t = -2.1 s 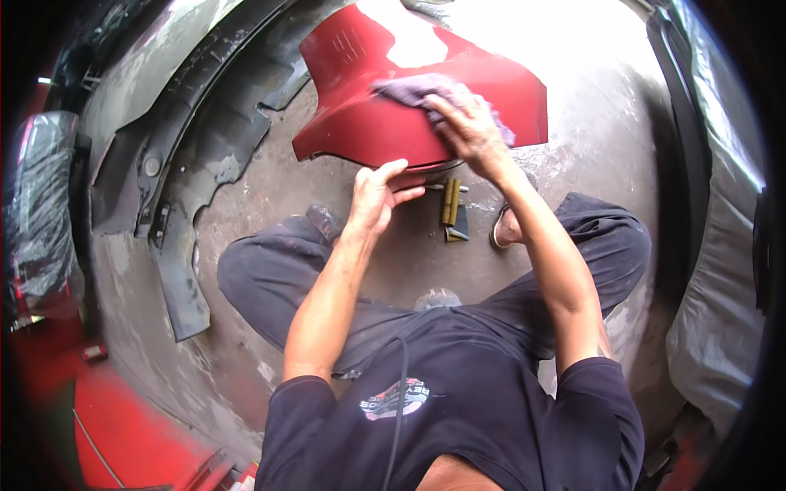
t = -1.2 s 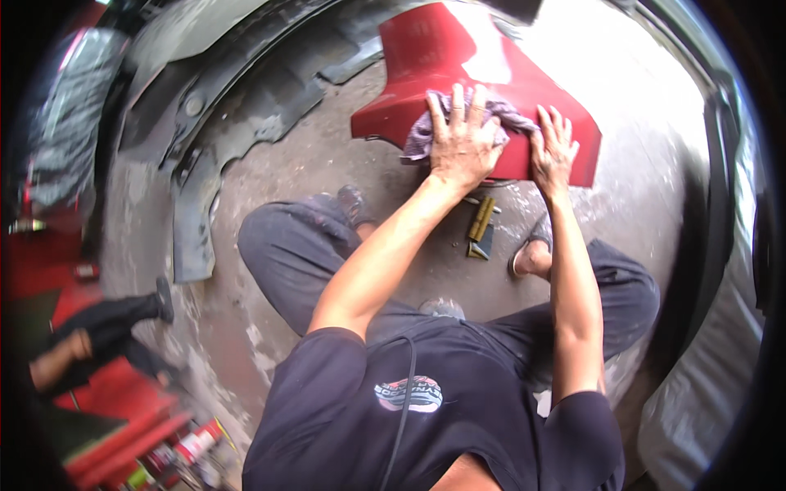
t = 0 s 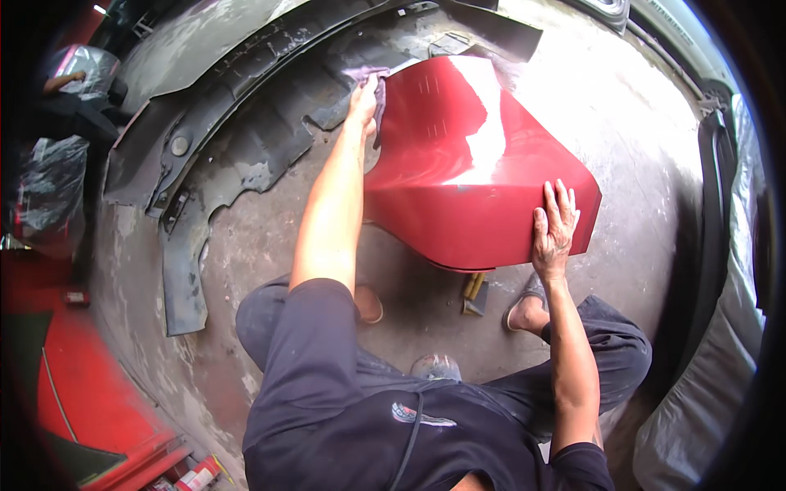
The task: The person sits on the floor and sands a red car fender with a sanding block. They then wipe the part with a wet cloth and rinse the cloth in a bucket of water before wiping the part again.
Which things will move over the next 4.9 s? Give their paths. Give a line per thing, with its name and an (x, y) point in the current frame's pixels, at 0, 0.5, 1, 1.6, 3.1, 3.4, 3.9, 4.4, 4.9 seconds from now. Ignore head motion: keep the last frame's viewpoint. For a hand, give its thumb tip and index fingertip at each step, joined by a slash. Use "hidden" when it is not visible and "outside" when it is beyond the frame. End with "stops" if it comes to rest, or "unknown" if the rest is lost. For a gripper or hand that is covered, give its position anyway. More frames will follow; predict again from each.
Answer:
purple cloth: (371, 88) (375, 154) (379, 146) (340, 213) (462, 124) (392, 82) (475, 81) (404, 78) (462, 66)
red car fender panel: (476, 169) (470, 169) (464, 169) (468, 165) (490, 170) (485, 173) (489, 171) stops
left hand: (366, 71)/(383, 75) (383, 135)/(389, 133) (385, 143)/(398, 134) (341, 167)/(348, 172) (493, 146)/(491, 107) (402, 66)/(386, 59) (502, 118)/(514, 98) (411, 45)/(406, 68) (486, 72)/(491, 56)

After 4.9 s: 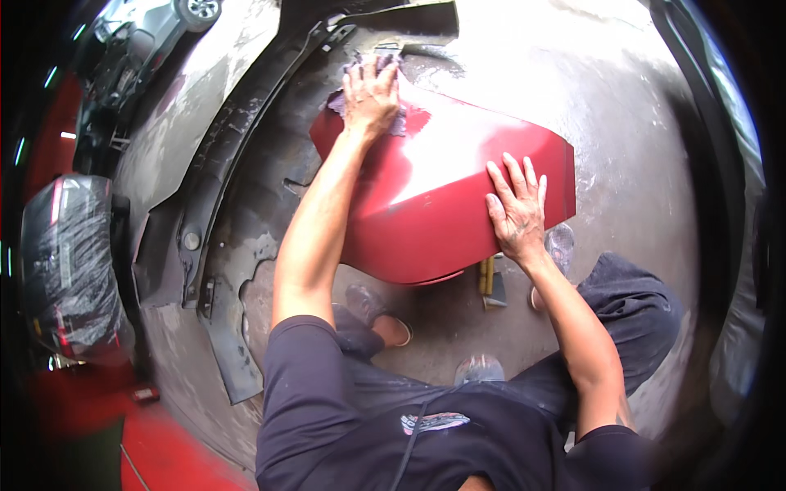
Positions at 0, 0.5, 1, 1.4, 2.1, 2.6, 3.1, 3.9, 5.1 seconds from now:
purple cloth: (372, 88) (329, 119) (383, 102) (449, 124) (505, 124) (401, 164) (402, 191) (348, 191) (332, 238)
red car fender panel: (440, 178) (438, 182) (443, 187) (443, 181) (431, 175) (441, 186) (436, 180) (423, 179) (423, 183)
left hand: (396, 81)/(394, 63) (315, 97)/(330, 106) (445, 125)/(438, 93) (462, 159)/(470, 134) (522, 151)/(521, 138) (420, 188)/(413, 167) (414, 201)/(402, 185) (335, 184)/(341, 195) (328, 250)/(329, 249)
right hand: (490, 199)/(492, 168) (489, 201)/(491, 171) (489, 199)/(492, 168) (490, 194)/(493, 164) (484, 192)/(488, 164) (488, 190)/(498, 157) (517, 179)/(525, 150) (511, 179)/(512, 154) (510, 175)/(513, 149)

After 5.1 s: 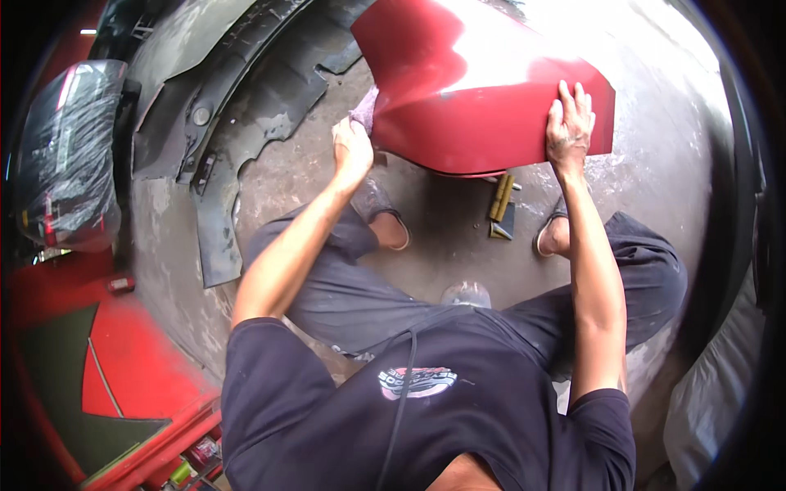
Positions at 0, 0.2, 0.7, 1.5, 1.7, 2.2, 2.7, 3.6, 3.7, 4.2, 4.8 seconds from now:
purple cloth: (365, 112) (413, 132) (520, 119) (560, 119) (511, 99) (640, 134) (563, 60) (576, 68) (556, 62) (401, 14) outside
red car fender panel: (473, 83) (481, 83) (478, 74) (481, 90) (488, 85) (483, 88) (472, 85) (465, 83) (459, 85) (454, 85) (469, 87)
left hand: (358, 121)/(357, 123) (439, 144)/(419, 113) (515, 172)/(517, 152) (424, 146)/(438, 141) (416, 147)/(433, 141) (420, 145)/(436, 138) (437, 147)/(440, 141) (442, 147)/(448, 144) (445, 147)/(444, 143) (445, 149)/(444, 145) (438, 151)/(436, 146)
right hand: (558, 104)/(566, 84) (557, 103)/(565, 83) (575, 102)/(581, 82) (512, 109)/(529, 85) (496, 126)/(497, 100) (645, 128)/(651, 114) (556, 68)/(552, 53) (579, 86)/(573, 73) (544, 80)/(539, 63) (385, 55)/(378, 50) outside

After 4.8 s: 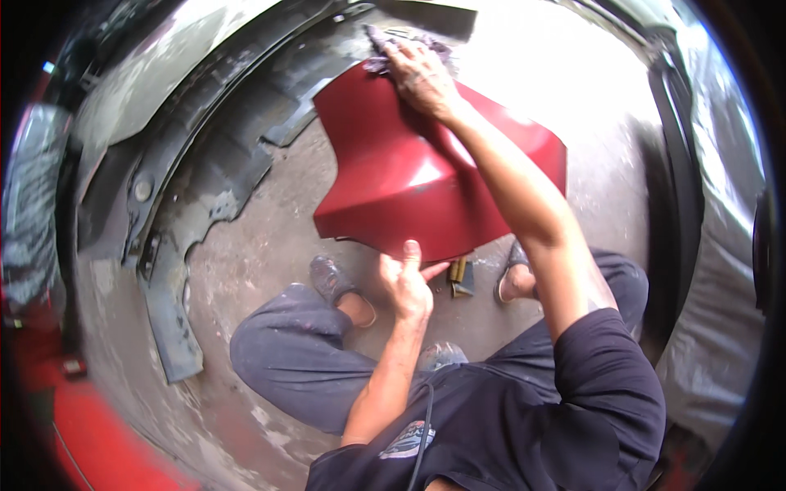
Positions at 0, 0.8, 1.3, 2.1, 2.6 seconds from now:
purple cloth: (405, 52) (502, 97) (524, 125) (547, 210) (548, 246)
left hand: (408, 238)/(402, 231) (397, 240)/(392, 229) (388, 242)/(386, 228) (387, 233)/(386, 221) (365, 244)/(387, 227)
right hand: (389, 64)/(387, 42) (523, 102)/(513, 88) (513, 128)/(517, 111) (556, 195)/(553, 195) (559, 233)/(555, 222)

